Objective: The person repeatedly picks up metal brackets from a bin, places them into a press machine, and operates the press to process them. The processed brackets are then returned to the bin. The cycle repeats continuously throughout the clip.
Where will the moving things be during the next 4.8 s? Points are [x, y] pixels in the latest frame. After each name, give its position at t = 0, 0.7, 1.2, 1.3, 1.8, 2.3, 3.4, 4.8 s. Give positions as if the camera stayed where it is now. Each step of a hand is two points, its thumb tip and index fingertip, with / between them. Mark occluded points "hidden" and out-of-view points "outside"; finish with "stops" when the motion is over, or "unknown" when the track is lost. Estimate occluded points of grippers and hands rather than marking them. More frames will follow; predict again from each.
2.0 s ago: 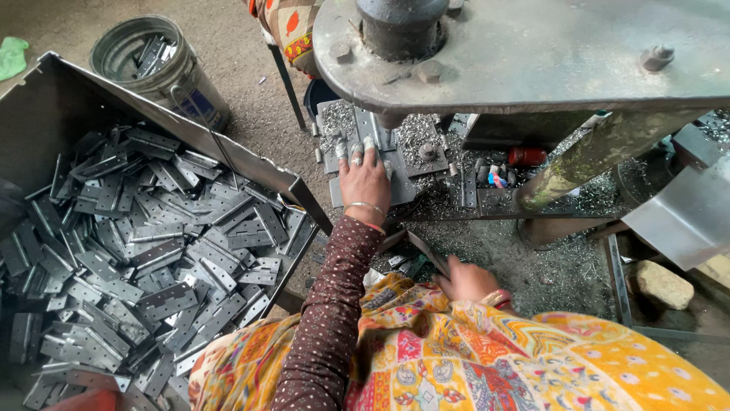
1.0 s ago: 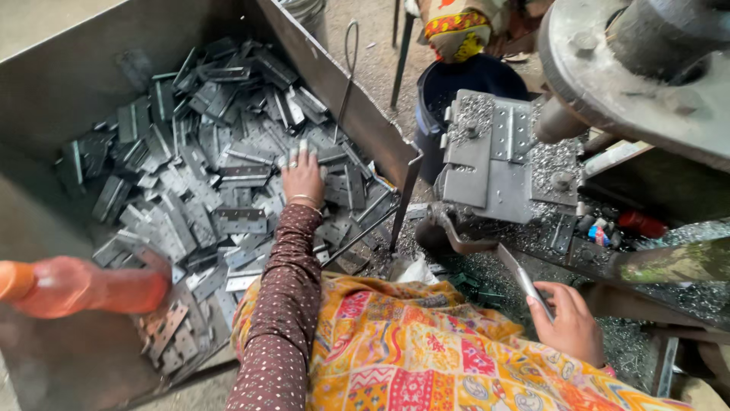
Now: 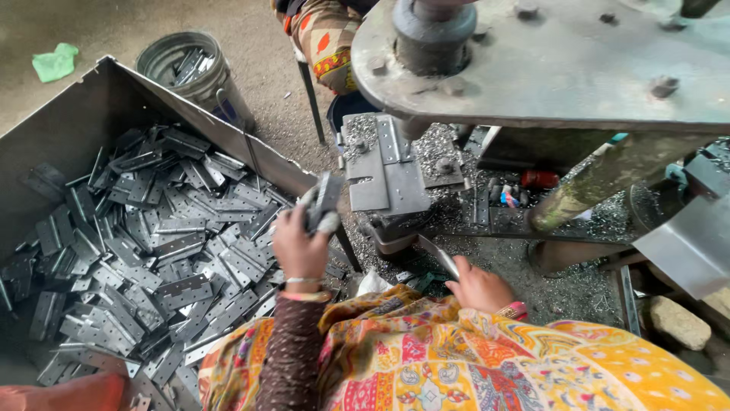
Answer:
metal press lever handle: [440, 256] [437, 254] [438, 274] [440, 269] [439, 280] [441, 269] [440, 260] [438, 252]
perforated steel hinge bracket: [325, 199] [402, 172] [404, 175] [403, 166] [402, 169] [400, 152] [398, 145] [403, 170]
left hand: [336, 217]/[309, 198] [406, 202]/[401, 195] [407, 200]/[403, 192] [407, 201]/[403, 194] [408, 198]/[404, 196] [402, 181]/[399, 177] [405, 174]/[397, 180] [404, 199]/[399, 184]
right hand: [449, 283]/[461, 264] [447, 289]/[464, 273] [445, 292]/[458, 287] [445, 292]/[458, 285] [446, 302]/[459, 296] [446, 289]/[461, 277] [450, 286]/[462, 275] [447, 274]/[459, 261]

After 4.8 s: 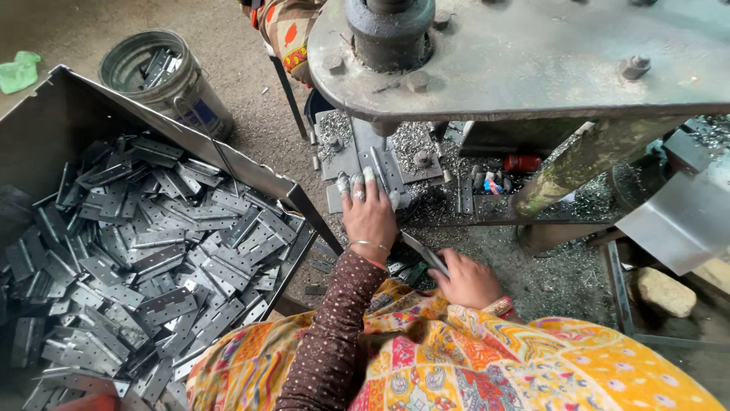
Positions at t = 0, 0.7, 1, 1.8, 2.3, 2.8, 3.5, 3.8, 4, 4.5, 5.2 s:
metal press lever handle: [424, 252] [429, 258] [429, 268] [430, 266] [428, 269] [428, 268] [422, 246] [422, 244] [421, 246] [419, 250] [420, 256]
perforated steel hinge bracket: [380, 172] [382, 167] [378, 165] [378, 162] [374, 151] [370, 138] stops
perforated steel hinge bracket: hidden hidden hidden hidden hidden hidden [250, 226] [252, 221] [245, 229] [330, 187] [378, 177]
left hand: [383, 202]/[378, 186] [388, 192]/[381, 182] [386, 190]/[378, 181] [384, 189]/[377, 185] [385, 188]/[375, 189] [382, 172]/[375, 165] [266, 253]/[264, 236] [265, 240]/[269, 236] [250, 245]/[251, 234] [330, 194]/[322, 186] [382, 202]/[375, 185]
right hand: [434, 274]/[445, 259] [440, 287]/[457, 275] [435, 292]/[448, 283] [438, 290]/[452, 282] [436, 296]/[448, 288] [437, 290]/[450, 283] [437, 257]/[441, 247] [439, 256]/[442, 249] [433, 263]/[438, 248] [432, 283]/[448, 267] [432, 287]/[448, 270]

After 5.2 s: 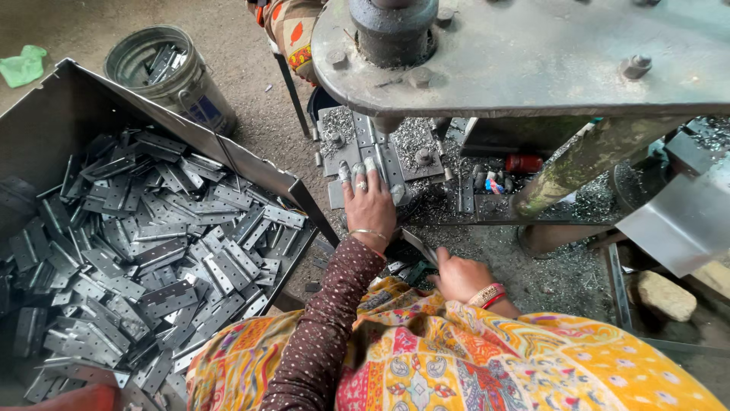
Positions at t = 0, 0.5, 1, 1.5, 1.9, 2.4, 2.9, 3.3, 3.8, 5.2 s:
metal press lever handle: [421, 248] [427, 257] [430, 262] [429, 266] [429, 248] [427, 262] [425, 255] [423, 248] [422, 240] [431, 260]
perforated steel hinge bracket: [381, 169] [380, 168] [381, 164] [379, 155] [377, 145] [375, 145] [372, 125] [385, 180] [357, 164] [383, 164]
left hand: [384, 193]/[377, 177] [386, 193]/[380, 181] [384, 198]/[378, 183] [386, 183]/[381, 175] [381, 179]/[378, 171] [381, 181]/[379, 180] [375, 168]/[374, 169] [384, 215]/[380, 197] [378, 180]/[373, 165] [388, 190]/[381, 177]
right hand: [432, 279]/[449, 262] [436, 282]/[451, 271] [437, 287]/[448, 277] [435, 285]/[447, 276] [436, 279]/[454, 270] [435, 283]/[451, 277] [431, 276]/[447, 269] [434, 257]/[442, 238] [435, 257]/[441, 241] [437, 284]/[452, 269]

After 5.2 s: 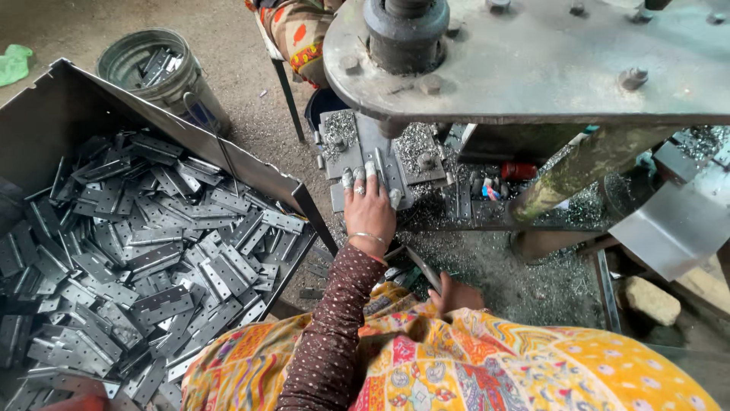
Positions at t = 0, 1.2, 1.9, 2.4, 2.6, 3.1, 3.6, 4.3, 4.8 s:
perforated steel hinge bracket: [382, 172] [376, 145] [379, 131] [370, 139] [370, 139] [370, 139] [370, 139] [370, 139] [369, 125]
perforated steel hinge bracket: hidden hidden hidden [216, 248] [224, 250] [253, 210] [383, 193] [381, 176] [381, 160]
left hand: [386, 198]/[379, 185] [384, 182]/[377, 174] [387, 196]/[384, 185] [259, 266]/[229, 245] [256, 255]/[238, 248] [260, 233]/[247, 224] [386, 229]/[376, 202] [384, 208]/[378, 188] [388, 185]/[381, 173]

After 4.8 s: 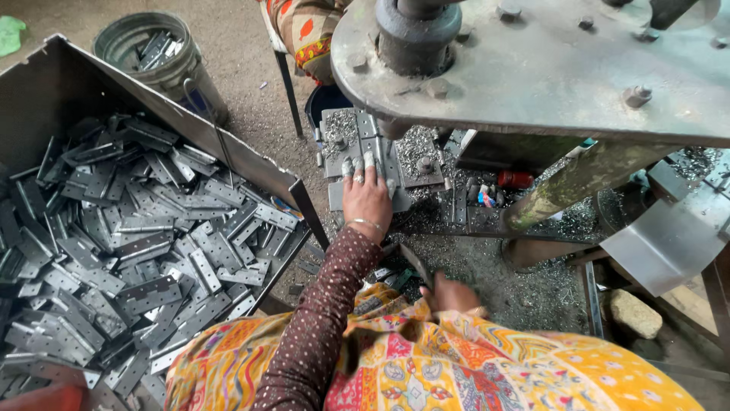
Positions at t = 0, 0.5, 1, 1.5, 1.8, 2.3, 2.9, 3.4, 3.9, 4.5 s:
metal press lever handle: [417, 265] [416, 261] [416, 270] [413, 279] [414, 256] [417, 253] [416, 256] [417, 270] [417, 282] [419, 276]
perforated steel hinge bracket: [379, 161] [375, 151] [375, 154] [372, 147] [382, 182] [359, 190] [386, 190] [380, 170] [378, 171] [376, 153]
left hand: [384, 186]/[377, 174] [375, 185]/[372, 170] [372, 186]/[370, 178] [370, 174]/[369, 167] [378, 215]/[377, 200] [372, 200]/[365, 197] [384, 221]/[378, 197] [381, 205]/[376, 192] [381, 194]/[376, 180] [378, 183]/[376, 172]
right hand: [423, 291]/[438, 283] [423, 293]/[441, 284] [423, 297]/[438, 288] [418, 305]/[430, 287] [428, 271]/[440, 251] [429, 269]/[438, 252] [423, 279]/[433, 260] [425, 302]/[438, 282] [422, 301]/[435, 294] [424, 295]/[437, 285]

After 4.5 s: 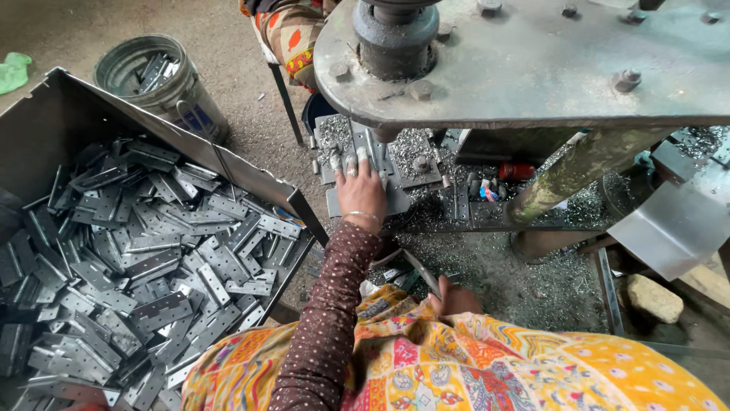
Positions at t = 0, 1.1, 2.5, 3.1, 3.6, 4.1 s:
perforated steel hinge bracket: [371, 152] [361, 134] [361, 134] [361, 134] [361, 134] [359, 121]
perforated steel hinge bracket: hidden hidden [356, 183] [372, 173] [371, 168] [372, 154]
left hand: [375, 182]/[373, 170] [323, 229]/[325, 211] [357, 212]/[343, 184] [376, 206]/[371, 197] [379, 203]/[376, 196] [377, 192]/[373, 189]

